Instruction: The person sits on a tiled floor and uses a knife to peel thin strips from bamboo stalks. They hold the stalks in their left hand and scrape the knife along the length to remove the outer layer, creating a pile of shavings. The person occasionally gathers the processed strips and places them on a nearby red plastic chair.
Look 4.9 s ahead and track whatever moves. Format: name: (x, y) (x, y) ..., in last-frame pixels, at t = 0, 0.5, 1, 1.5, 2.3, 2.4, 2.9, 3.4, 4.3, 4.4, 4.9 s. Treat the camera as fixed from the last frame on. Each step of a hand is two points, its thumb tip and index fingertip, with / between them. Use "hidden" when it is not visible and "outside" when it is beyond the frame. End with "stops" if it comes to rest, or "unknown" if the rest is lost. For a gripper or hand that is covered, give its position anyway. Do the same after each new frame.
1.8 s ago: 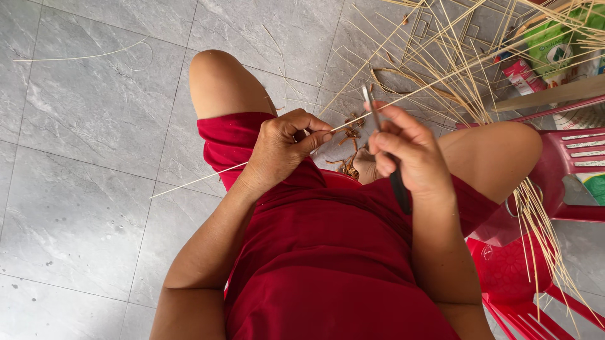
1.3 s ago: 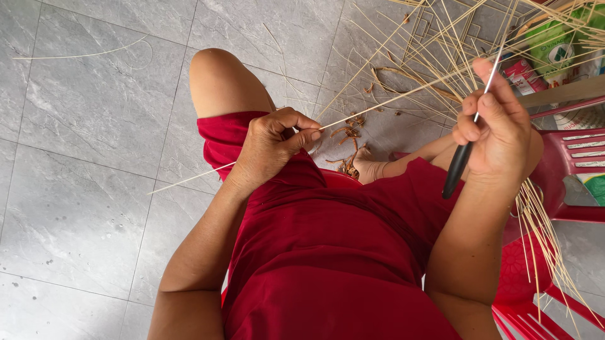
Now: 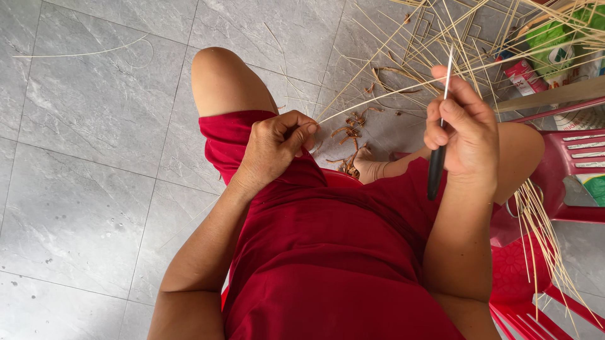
black-handled knife: (441, 123) (377, 151) (379, 147) (370, 154) (393, 153) (397, 153) (369, 161) (408, 142) (420, 137) (401, 144) (413, 139)
thin bamboo strip: (369, 101) (350, 122) (351, 121) (385, 104) (354, 129) (353, 130) (368, 119) (385, 109) (390, 109) stops
left hand: (313, 127)/(317, 130) (323, 133)/(329, 136) (334, 129)/(340, 130) (331, 131)/(336, 130) (336, 140)/(338, 132) (335, 142)/(337, 134) (325, 137)/(331, 131) (319, 134)/(322, 129) stops
right hand: (441, 105)/(435, 71) (371, 139)/(361, 109) (380, 136)/(373, 101) (368, 143)/(362, 106) (393, 134)/(386, 103) (393, 134)/(385, 103) (364, 149)/(357, 119) (403, 127)/(404, 91) (415, 123)/(413, 87) (394, 131)/(393, 94) (413, 119)/(405, 89)

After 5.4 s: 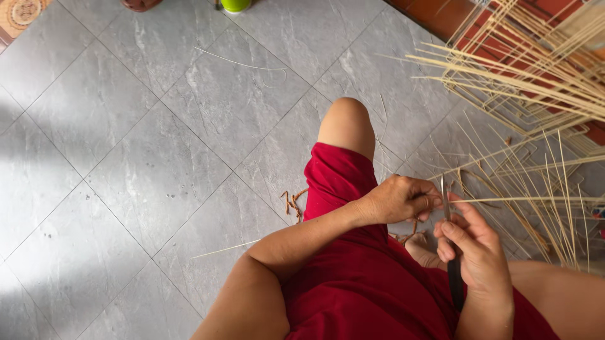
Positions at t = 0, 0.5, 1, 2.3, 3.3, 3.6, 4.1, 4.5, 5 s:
black-handled knife: (451, 243) (522, 247) (508, 251) (444, 232) (530, 236) (501, 228) outside outside outside
thin bamboo strip: (468, 201) (472, 203) (478, 207) (504, 194) (510, 195) (509, 190) outside outside outside
left hand: (437, 203)/(439, 206) (423, 203)/(428, 208) (430, 206)/(429, 207) (430, 196)/(429, 198) (363, 166)/(365, 165) (376, 179)/(382, 179) (393, 175)/(402, 174) (434, 164)/(443, 158) (410, 161)/(417, 149)
right hand: (451, 225)/(449, 197) (530, 225)/(525, 205) (512, 229)/(512, 201) (444, 218)/(447, 190) (536, 219)/(536, 193) (510, 213)/(514, 187) outside outside outside

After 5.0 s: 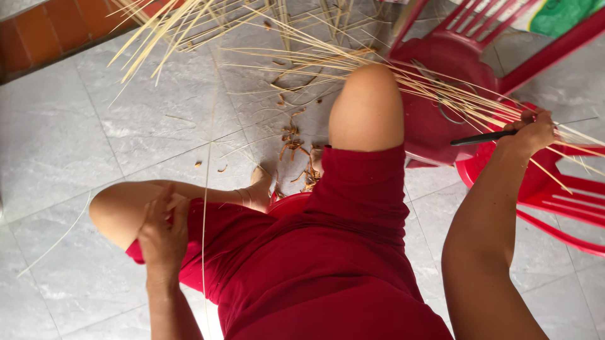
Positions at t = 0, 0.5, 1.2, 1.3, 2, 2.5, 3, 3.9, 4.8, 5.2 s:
black-handled knife: (515, 132) (453, 123) (274, 170) (274, 156) (345, 89) (240, 237) (328, 128) (352, 56) (309, 38) (293, 55)
thin bamboo strip: (209, 156) (183, 182) (215, 183) (230, 182) (36, 266) (96, 208) (183, 190) (203, 137) (273, 112) (238, 106)
left hand: (183, 199)/(174, 186) (199, 209)/(203, 199) (221, 199)/(229, 186) (230, 203)/(237, 190) (98, 240)/(105, 232) (137, 177)/(137, 168) (133, 188)/(134, 177) (208, 181)/(222, 166) (268, 150)/(218, 108) (201, 68)/(229, 63)
right hand: (552, 109)/(540, 104) (448, 90)/(443, 94) (257, 163)/(246, 154) (258, 146)/(251, 148) (328, 71)/(321, 64) (226, 243)/(200, 241) (325, 105)/(314, 122) (332, 25)/(319, 29) (267, 24)/(270, 42) (251, 63)/(244, 37)

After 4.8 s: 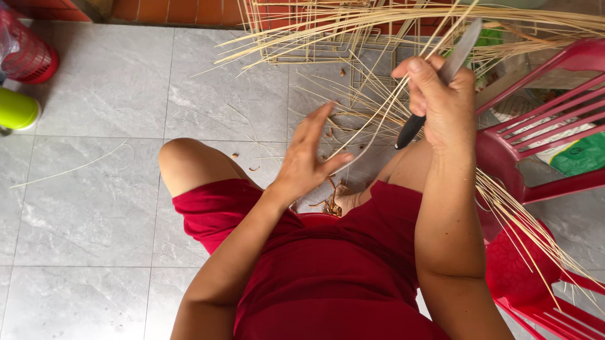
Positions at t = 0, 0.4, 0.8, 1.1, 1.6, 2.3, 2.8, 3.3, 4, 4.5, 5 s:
black-handled knife: (439, 85) (410, 93) (398, 162) (425, 140) (403, 150) (403, 153) (373, 161) (381, 172) (372, 174) (391, 166) (355, 183)
thin bamboo strip: (378, 127) (352, 111) (346, 98) (360, 107) (341, 152) (362, 149) (362, 132) (339, 138) (333, 156) (312, 148) (327, 160)
left hand: (349, 157)/(329, 107) (334, 72)/(352, 78) (156, 46)/(172, 40) (133, 74)/(143, 62) (140, 73)/(154, 60) (249, 116)/(256, 133) (341, 159)/(344, 137) (301, 166)/(308, 158) (289, 180)/(295, 169) (255, 158)/(254, 145) (314, 172)/(323, 155)
right hand: (414, 62)/(403, 76) (377, 85)/(376, 64) (370, 149)/(369, 147) (400, 126)/(396, 123) (386, 132)/(382, 131) (390, 132)/(386, 130) (356, 143)/(347, 148) (392, 142)/(361, 131) (363, 159)/(365, 136) (385, 151)/(390, 127) (344, 170)/(346, 147)

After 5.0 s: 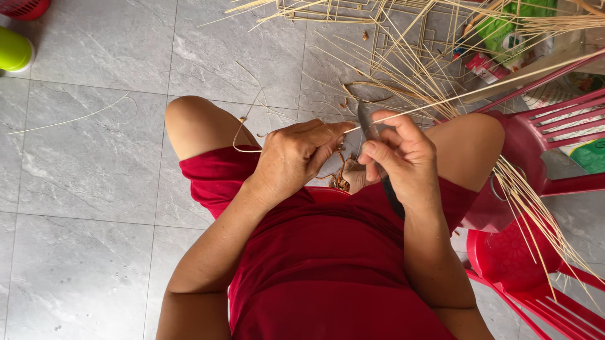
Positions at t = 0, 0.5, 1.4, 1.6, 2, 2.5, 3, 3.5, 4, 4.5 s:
black-handled knife: (379, 159) (410, 143) (430, 137) (431, 137) (438, 135) (455, 121) (459, 114) (433, 126) (395, 146) (393, 137)
thin bamboo strip: (352, 130) (355, 133) (336, 137) (328, 134) (313, 141) (268, 150) (218, 143) (118, 191) (271, 145) (265, 156)
left hand: (337, 143)/(350, 125) (312, 154)/(329, 137) (280, 156)/(295, 145) (277, 155)/(287, 143) (285, 151)/(293, 141) (252, 159)/(254, 149) (201, 144)/(199, 151) (73, 113)/(71, 109) (257, 156)/(258, 146) (258, 164)/(259, 153)
right hand: (368, 143)/(373, 118) (407, 123)/(414, 99) (432, 115)/(440, 93) (431, 114)/(439, 93) (439, 111)/(443, 91) (460, 91)/(462, 75) (478, 78)/(479, 68) (444, 92)/(452, 71) (394, 127)/(387, 88) (382, 115)/(395, 78)

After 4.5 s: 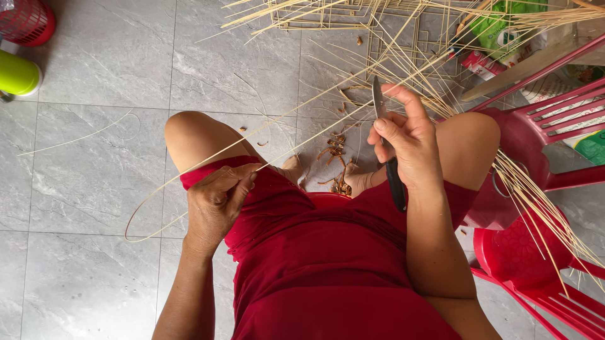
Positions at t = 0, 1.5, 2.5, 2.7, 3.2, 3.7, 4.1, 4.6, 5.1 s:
black-handled knife: (388, 144) (358, 171) (443, 144) (375, 166) (394, 149) (427, 148) (382, 162) (355, 174) (394, 153)
thin bamboo strip: (263, 167) (310, 146) (274, 153) (307, 146) (316, 152) (321, 122) (342, 135) (348, 132) (351, 140)
left hand: (256, 175)/(257, 164) (291, 162)/(297, 158) (257, 173)/(263, 168) (286, 165)/(292, 158) (275, 179)/(280, 171) (272, 166)/(277, 159) (304, 164)/(308, 157) (303, 167)/(307, 159) (301, 175)/(304, 166)
right hand: (375, 122)/(386, 87) (347, 158)/(337, 123) (446, 117)/(455, 84) (367, 149)/(362, 113) (389, 126)/(381, 108) (429, 117)/(430, 91) (373, 139)/(367, 111) (343, 157)/(334, 138) (387, 132)/(383, 113)

